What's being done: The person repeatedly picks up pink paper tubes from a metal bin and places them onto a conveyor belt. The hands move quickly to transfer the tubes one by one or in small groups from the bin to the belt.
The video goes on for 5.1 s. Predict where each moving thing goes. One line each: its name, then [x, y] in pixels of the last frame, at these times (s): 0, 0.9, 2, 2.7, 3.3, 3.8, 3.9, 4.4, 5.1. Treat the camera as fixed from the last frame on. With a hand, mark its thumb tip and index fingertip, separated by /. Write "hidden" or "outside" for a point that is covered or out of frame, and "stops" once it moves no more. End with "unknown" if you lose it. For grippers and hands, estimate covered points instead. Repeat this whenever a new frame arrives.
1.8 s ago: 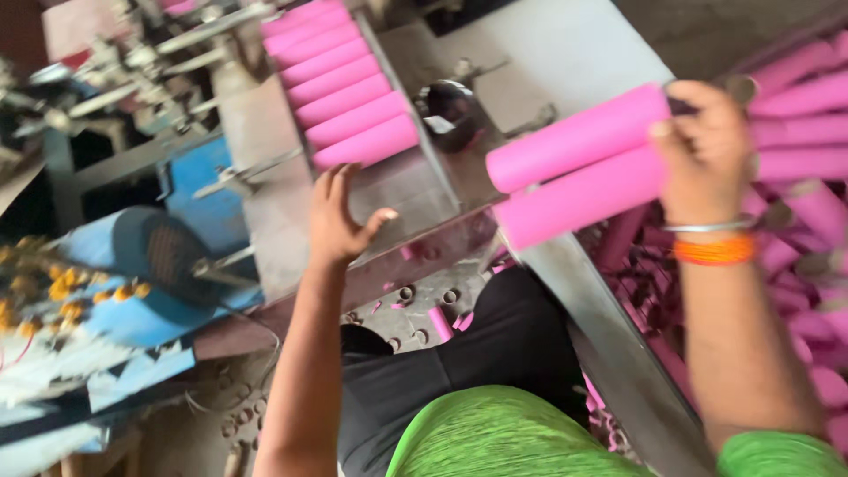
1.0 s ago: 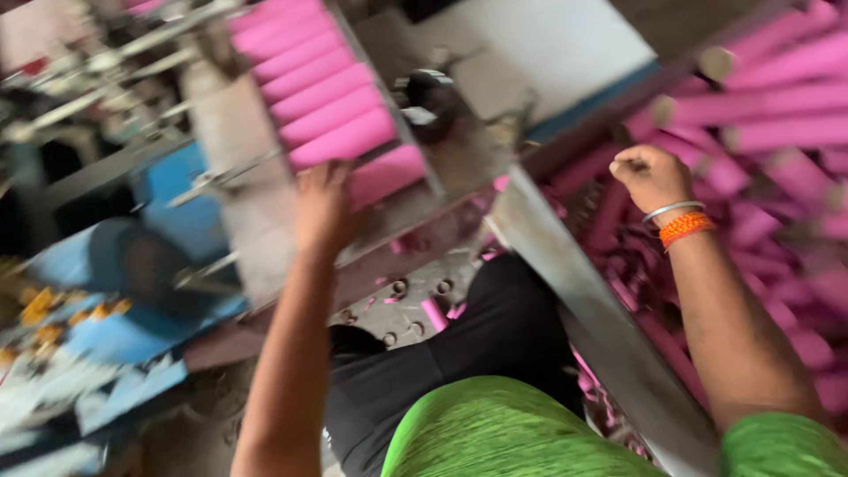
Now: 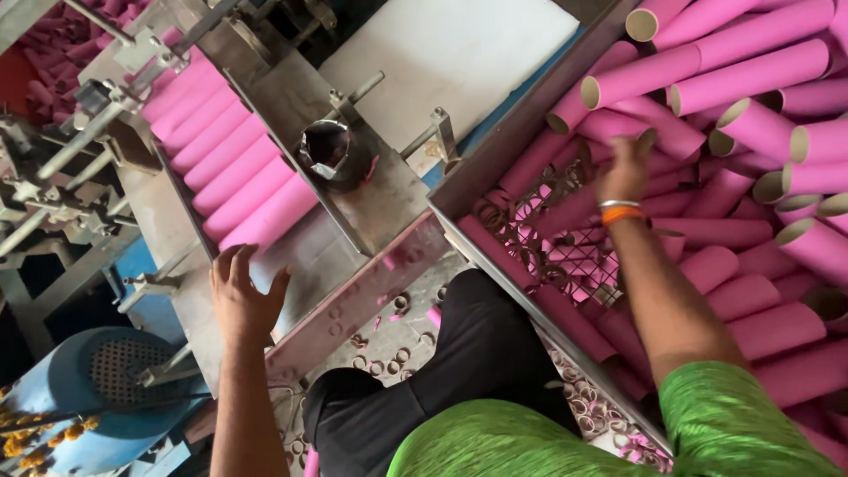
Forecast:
pair of pink paper tubes: [596, 179] [549, 97] [282, 218] [252, 194] stops
pink paper tube: hidden hidden hidden hidden hidden hidden hidden [551, 176] [317, 219]
left hand: [287, 270]/[255, 249] [280, 266]/[233, 242] [298, 269]/[253, 238] [290, 275]/[253, 256] [287, 269]/[247, 253] [289, 267]/[251, 250] [290, 266]/[251, 249] [285, 269]/[248, 252] [302, 269]/[264, 233]
right hand: [602, 151]/[604, 143] [581, 81]/[582, 54] [536, 160]/[537, 150] [510, 207]/[506, 184] [536, 222]/[544, 215] [517, 209]/[528, 204] [515, 207]/[525, 203] [537, 209]/[549, 209] [294, 230]/[274, 195]

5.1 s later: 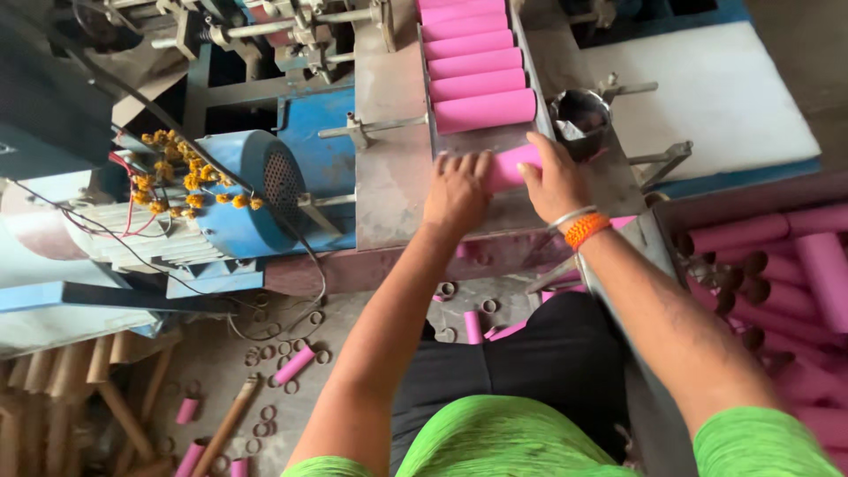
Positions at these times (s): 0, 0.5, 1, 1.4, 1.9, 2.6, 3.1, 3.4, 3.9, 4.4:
pink paper tube: [504, 168] [477, 112] stops
pink paper tube: hidden [665, 317] [648, 310] [679, 275] [769, 151] [481, 149] [477, 91] stops
pair of pink paper tubes: hidden hidden hidden hidden hidden hidden [662, 309] [795, 298] [699, 176] [482, 160]
left hand: [489, 199]/[488, 150] [475, 199]/[471, 150] [488, 202]/[480, 159] [479, 189]/[464, 145] [497, 200]/[472, 137] [464, 184]/[456, 136] [473, 183]/[466, 140] [472, 180]/[463, 138] [500, 173]/[477, 123] [473, 199]/[468, 164]
right hand: [520, 164]/[534, 124] [761, 324]/[762, 316] [678, 300]/[700, 284] [691, 325]/[693, 314] [775, 213]/[772, 211] [736, 292]/[741, 285] [742, 316]/[768, 309] [843, 326]/outside [790, 173]/[812, 144] [579, 148]/[585, 140]

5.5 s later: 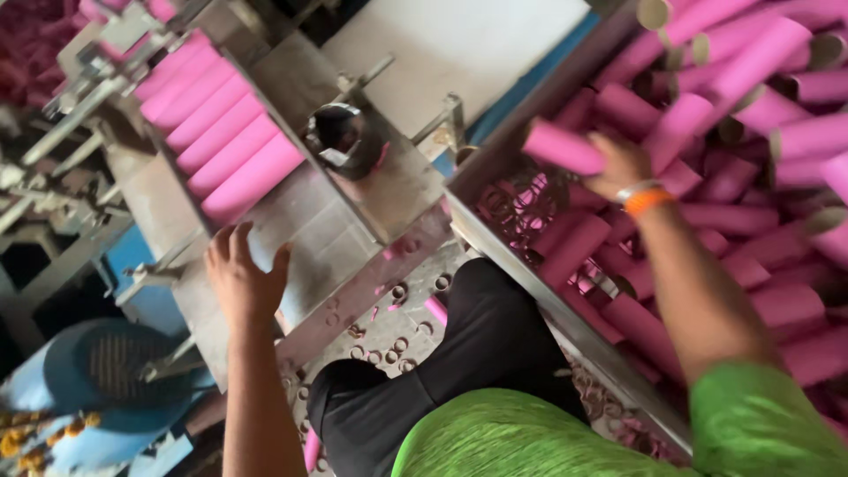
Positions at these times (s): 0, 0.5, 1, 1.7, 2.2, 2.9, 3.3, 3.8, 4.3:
pink paper tube: [566, 148] [284, 251] [293, 220] [208, 179] stops
pair of pink paper tubes: hidden hidden hidden [574, 188] [601, 184] [554, 214] [551, 136] [293, 224] [249, 200]
left hand: [290, 247]/[251, 221] [304, 270]/[256, 228] [302, 254]/[248, 219] [288, 256]/[244, 227] [282, 252]/[245, 227] [282, 256]/[245, 231] [287, 263]/[233, 224] [275, 234]/[253, 211] [290, 251]/[266, 218]
right hand: [580, 181]/[585, 134] [305, 244]/[268, 233] [612, 161]/[625, 127] [638, 184]/[642, 182] [636, 148]/[632, 129] [590, 207]/[596, 187] [529, 161]/[523, 116] [277, 191]/[263, 154] [351, 148]/[356, 128]

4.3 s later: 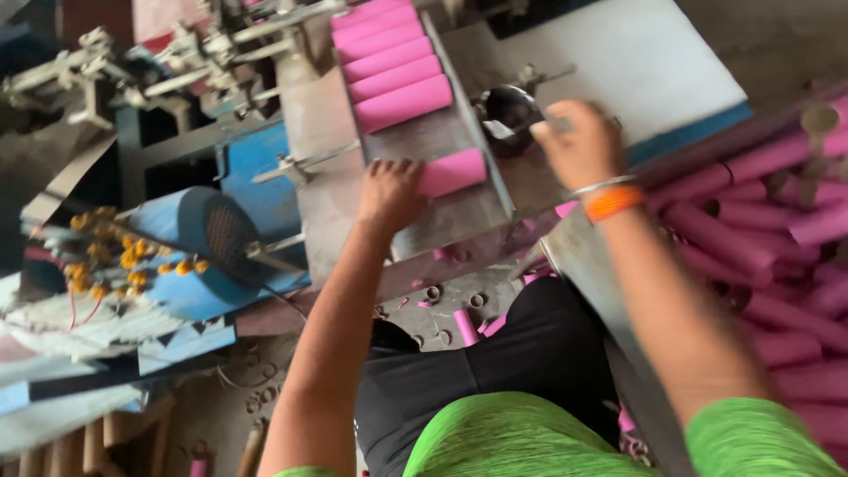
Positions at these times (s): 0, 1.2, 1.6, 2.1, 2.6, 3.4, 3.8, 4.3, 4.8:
pair of pink paper tubes: [424, 143] [412, 89] [412, 89] [412, 89] hidden hidden hidden hidden hidden
pair of pink paper tubes: hidden [695, 267] [538, 133] [436, 152] [406, 98] stops
pair of pink paper tubes: hidden hidden hidden hidden [643, 294] [723, 151] [446, 165] [413, 145] [401, 97]
left hand: [429, 202]/[422, 166] [421, 194]/[410, 161] [456, 209]/[425, 148] [411, 182]/[407, 164] [411, 191]/[396, 160] [442, 189]/[412, 144] [445, 212]/[435, 171] [425, 187]/[400, 147] [410, 170]/[392, 144]
right hand: [544, 134]/[557, 119] [738, 245]/[746, 232] [594, 113]/[602, 97] [629, 157]/[638, 148] [670, 281]/[699, 261] [783, 159]/[788, 159] [474, 139]/[480, 135] [725, 266]/[729, 264] [644, 325]/[639, 290]

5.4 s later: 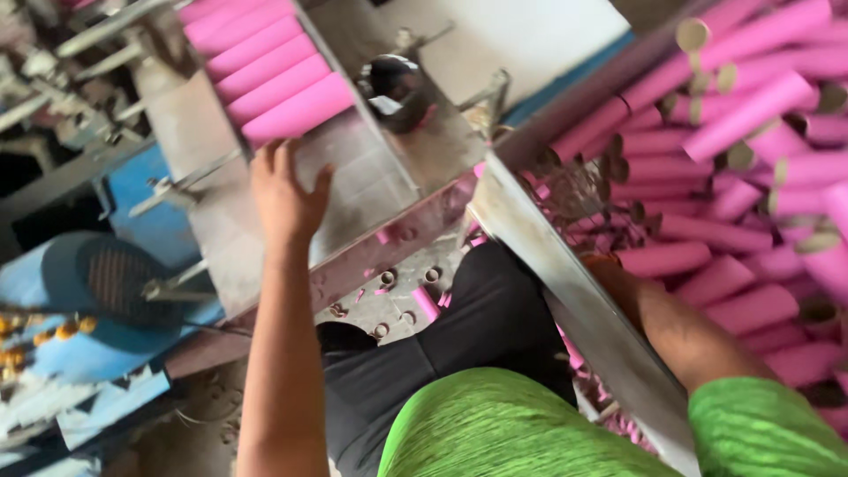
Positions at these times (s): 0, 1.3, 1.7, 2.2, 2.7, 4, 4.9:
pair of pink paper tubes: hidden [576, 63] [328, 147] [308, 121] [297, 93] stops
pair of pink paper tubes: hidden hidden hidden hidden [603, 252] [344, 162] [280, 90]
left hand: [328, 168]/[297, 140] [341, 181]/[292, 127] [350, 201]/[304, 120] [330, 175]/[305, 113] [318, 178]/[285, 141] [350, 211]/[317, 161] [304, 189]/[277, 161]
right hand: [560, 274]/[557, 252] [621, 37]/[615, 25] [353, 110]/[357, 107] [646, 182]/[655, 175] [621, 241]/[624, 227] [410, 111]/[423, 103] [658, 269]/[655, 253]

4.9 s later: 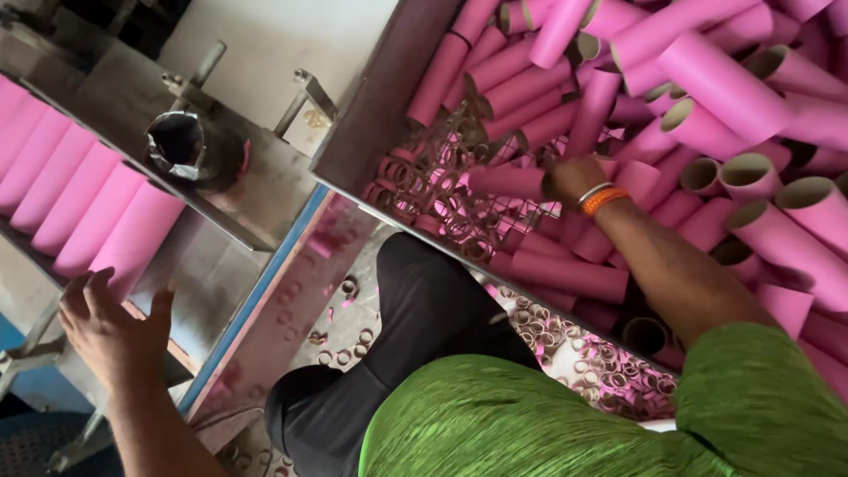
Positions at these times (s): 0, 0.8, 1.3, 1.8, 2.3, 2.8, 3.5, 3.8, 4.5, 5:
pair of pink paper tubes: [514, 183] [305, 130] [168, 251] [103, 232] stops
pair of pink paper tubes: hidden hidden hidden hidden hidden [520, 201] [160, 251] [188, 243] [140, 248] [140, 248]
left hand: [164, 294]/[112, 286] [163, 308]/[73, 282] [209, 291]/[149, 261] [188, 293]/[129, 270] [176, 281]/[128, 272] [174, 285]/[122, 271] [198, 308]/[104, 269] [217, 290]/[155, 258] [170, 286]/[115, 281] [173, 288]/[111, 280]
right hand: [558, 185]/[550, 170] [347, 94]/[334, 91] [253, 165]/[226, 160] [556, 213]/[551, 173] [531, 201]/[545, 180] [527, 182]/[531, 179] [174, 206]/[148, 213] [290, 153]/[263, 146] [535, 167]/[520, 135] [481, 195]/[468, 190]

